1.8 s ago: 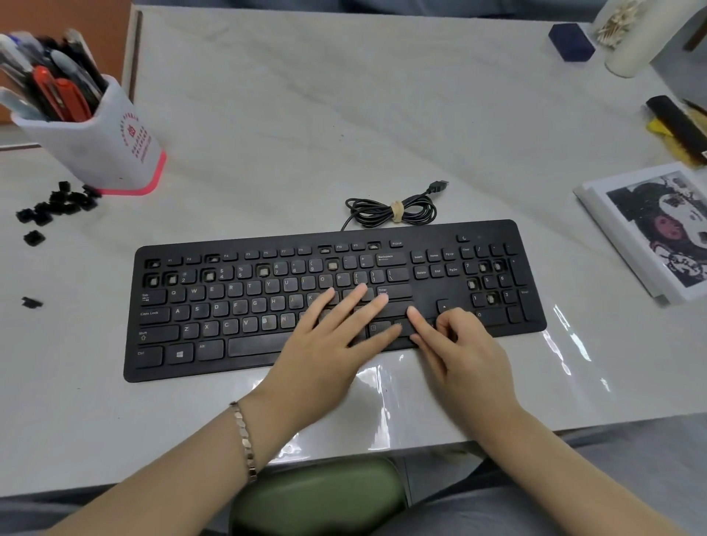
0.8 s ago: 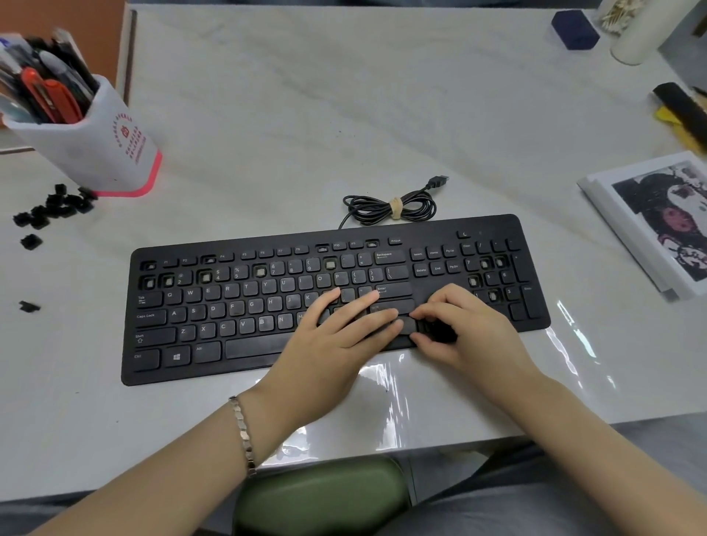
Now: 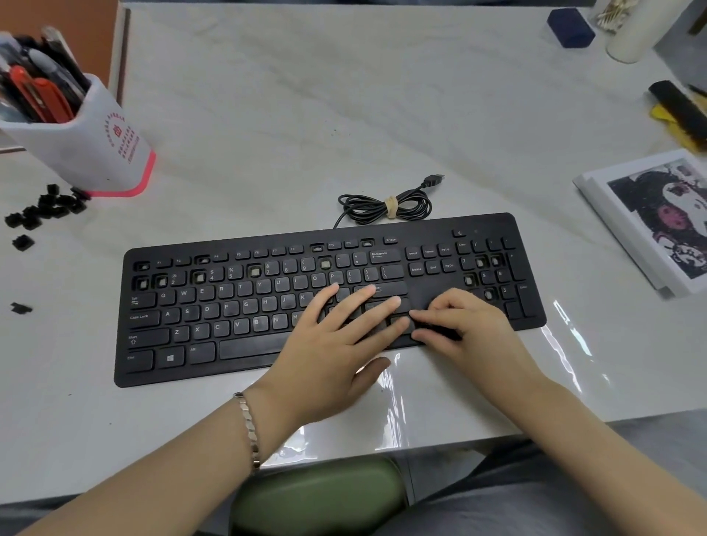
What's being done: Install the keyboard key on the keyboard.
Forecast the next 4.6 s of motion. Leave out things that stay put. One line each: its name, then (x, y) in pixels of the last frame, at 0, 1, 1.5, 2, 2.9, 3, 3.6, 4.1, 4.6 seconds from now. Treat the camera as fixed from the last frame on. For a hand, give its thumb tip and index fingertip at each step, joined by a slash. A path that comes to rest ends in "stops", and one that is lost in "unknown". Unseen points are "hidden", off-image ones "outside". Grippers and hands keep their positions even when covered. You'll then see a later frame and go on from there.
black square keycap: hidden (381, 292) (353, 291) (418, 298) (282, 254) (275, 255) (162, 260) (174, 265) (170, 263)
left hand: (384, 346)/(400, 315) (394, 312)/(402, 253) (382, 313)/(381, 281) (336, 292)/(344, 271) (224, 293)/(215, 260) stops
right hand: (412, 332)/(404, 311) (398, 318)/(391, 287) (377, 327)/(376, 286) (405, 315)/(404, 291) (312, 263)/(315, 249) (312, 265)/(315, 254) (245, 259)/(242, 257) (252, 271)/(246, 253) (247, 266)/(249, 251)

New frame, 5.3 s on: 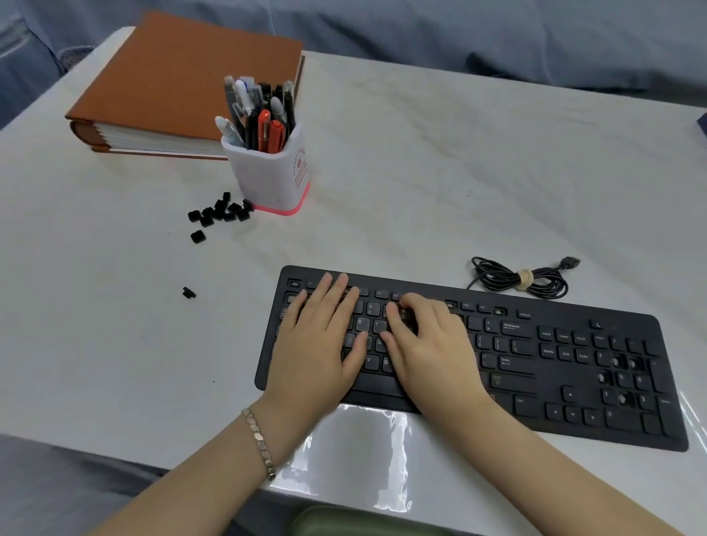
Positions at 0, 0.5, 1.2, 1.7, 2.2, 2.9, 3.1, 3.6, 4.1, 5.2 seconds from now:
small black Esc keycap: (189, 293) (189, 293) (326, 274) (358, 284) (291, 302) (290, 289) (283, 281) (291, 279) (296, 282) (300, 281)
left hand: (360, 327)/(353, 292) (205, 295)/(198, 278) (336, 290)/(329, 261) (374, 293)/(390, 254) (307, 301)/(310, 297) (294, 294)/(289, 292) (285, 285)/(285, 278) (295, 283)/(300, 275) (292, 280)/(298, 277) (300, 282)/(307, 278)
right hand: (387, 326)/(394, 313) (375, 303)/(372, 296) (431, 308)/(430, 288) (431, 307)/(428, 290) (431, 305)/(428, 284) stops

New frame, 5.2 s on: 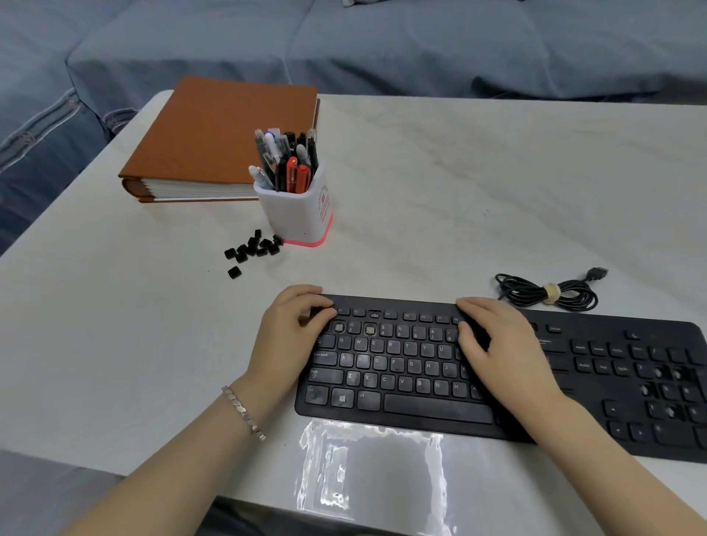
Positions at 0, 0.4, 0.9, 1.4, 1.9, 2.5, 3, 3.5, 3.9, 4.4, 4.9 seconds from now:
black square keycap: (234, 272) (234, 272) (234, 272) (234, 272) (234, 272) (234, 272) (234, 272) (241, 284) (337, 311) (346, 324) (441, 361)
left hand: (331, 309)/(337, 306) (328, 308)/(333, 305) (332, 312)/(329, 303) (331, 309)/(332, 301) (329, 309)/(333, 304) (332, 312)/(317, 296) (281, 302)/(294, 283) (252, 282)/(258, 283) (332, 310)/(347, 300) (337, 319)/(360, 313) (436, 363)/(434, 357)
right hand: (460, 325)/(455, 303) (460, 326)/(455, 304) (460, 327)/(455, 303) (459, 325)/(455, 305) (459, 324)/(456, 304) (461, 325)/(456, 305) (461, 325)/(455, 305) (460, 325)/(456, 305) (461, 327)/(456, 305) (461, 328)/(456, 305) (437, 374)/(422, 338)

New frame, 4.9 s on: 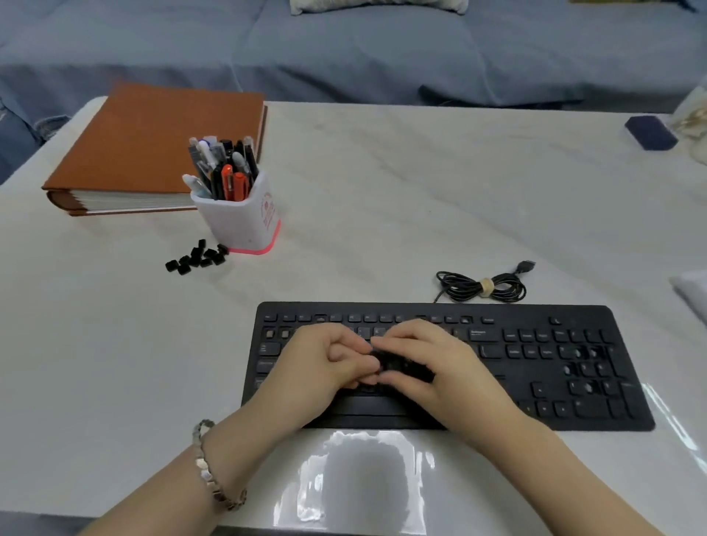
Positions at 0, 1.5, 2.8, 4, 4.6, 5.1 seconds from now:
black square keycap: (378, 359) (578, 368) hidden hidden hidden hidden
black square keycap: hidden hidden hidden (157, 319) (204, 304) (266, 316)
small black function keycap: hidden hidden hidden (214, 274) (235, 291) (319, 303)
left hand: (376, 361)/(373, 355) (458, 357)/(427, 325) (242, 295)/(232, 259) (167, 322)/(164, 317) (195, 306)/(201, 293) (267, 322)/(271, 305)
right hand: (374, 372)/(360, 338) (562, 375)/(561, 360) (377, 302)/(367, 296) (215, 275)/(220, 270) (238, 292)/(224, 284) (320, 310)/(307, 295)

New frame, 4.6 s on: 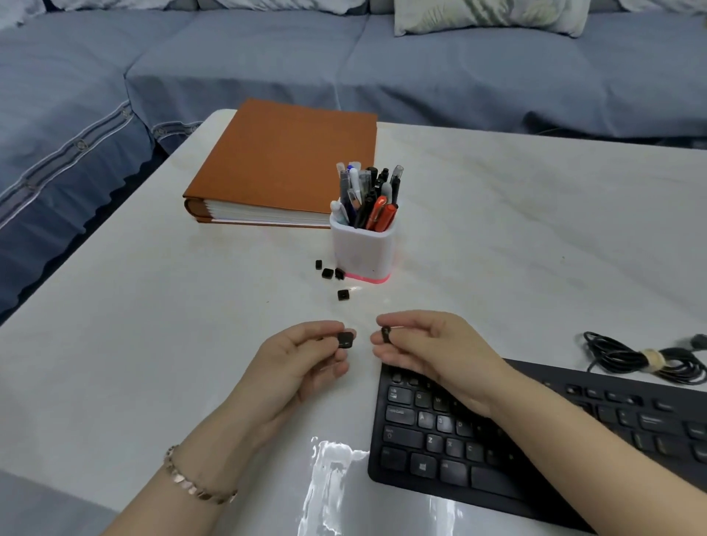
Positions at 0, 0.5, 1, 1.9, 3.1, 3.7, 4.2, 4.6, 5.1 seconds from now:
black square keycap: (345, 339) (418, 367) (441, 387) (489, 399) (520, 401) (584, 414) (642, 448) (585, 422) (421, 375)
black square keycap: hidden (388, 369) hidden hidden hidden (528, 413) hidden hidden hidden
small black function keycap: (386, 334) (492, 368) (564, 410) (637, 397) hidden hidden (634, 400) stops
left hand: (335, 340)/(344, 328) (416, 373)/(427, 357) (452, 393)/(455, 375) (496, 406)/(499, 385) (524, 411)/(536, 393) (579, 425)/(601, 397) (603, 449)/(640, 431) (421, 380)/(425, 357) (394, 383)/(401, 355)
right hand: (382, 332)/(370, 322) (490, 375)/(473, 354) (544, 413)/(543, 398) (632, 399)/(621, 384) (635, 406)/(632, 380) (628, 409)/(620, 397) (624, 449)/(630, 433) (561, 420)/(564, 405) (413, 375)/(411, 355)

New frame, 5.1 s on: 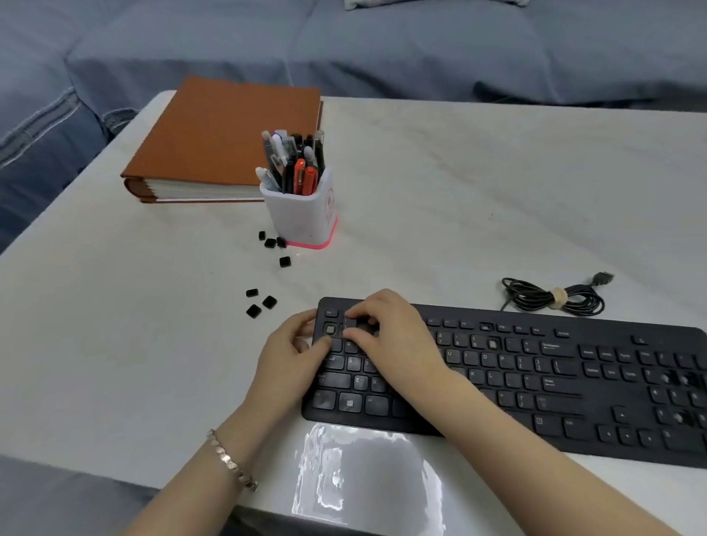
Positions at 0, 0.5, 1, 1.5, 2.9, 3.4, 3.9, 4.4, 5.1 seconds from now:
black square keycap: hidden hidden hidden (307, 330) (562, 373) outside (673, 377) (671, 377) hidden
left hand: (328, 335)/(331, 308) (333, 336)/(328, 305) (286, 343)/(301, 302) (322, 342)/(314, 291) (560, 394)/(596, 366) (534, 370)/(502, 321) (536, 365)/(490, 327) stops
right hand: (341, 324)/(341, 307) (334, 326)/(335, 309) (348, 337)/(349, 321) (422, 315)/(422, 302) (540, 379)/(564, 364) (689, 390)/(694, 374) (661, 381)/(664, 368) (657, 380)/(662, 370) (677, 391)/(664, 370)

